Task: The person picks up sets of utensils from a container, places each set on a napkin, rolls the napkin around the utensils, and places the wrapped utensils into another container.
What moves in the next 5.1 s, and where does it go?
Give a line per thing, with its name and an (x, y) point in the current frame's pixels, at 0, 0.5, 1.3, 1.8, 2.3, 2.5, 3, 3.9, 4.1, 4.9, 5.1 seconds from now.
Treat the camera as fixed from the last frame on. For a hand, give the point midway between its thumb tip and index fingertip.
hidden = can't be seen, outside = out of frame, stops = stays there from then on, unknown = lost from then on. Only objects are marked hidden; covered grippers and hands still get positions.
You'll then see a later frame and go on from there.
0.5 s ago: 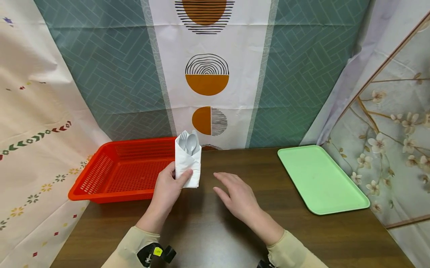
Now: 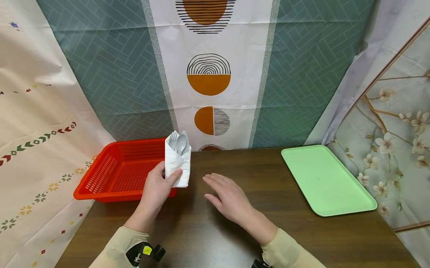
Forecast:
plastic utensils wrapped in white napkin: (177, 159) (169, 159) (156, 158) (157, 161) (159, 162) (160, 163) (164, 166) (166, 169) stops
left hand: (178, 168) (168, 167) (154, 165) (153, 168) (154, 170) (156, 170) (159, 171) (160, 174) stops
right hand: (202, 188) (192, 191) (178, 196) stops

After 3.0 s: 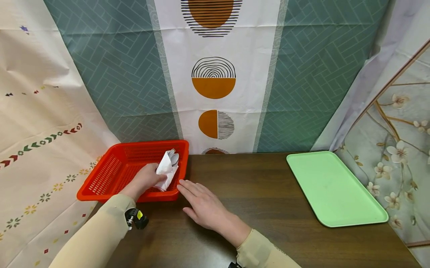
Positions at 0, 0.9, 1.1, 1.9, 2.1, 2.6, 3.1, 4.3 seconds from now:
left hand: (162, 174) (163, 177) (163, 177) (163, 179) (162, 179) (159, 179) (162, 185) unknown

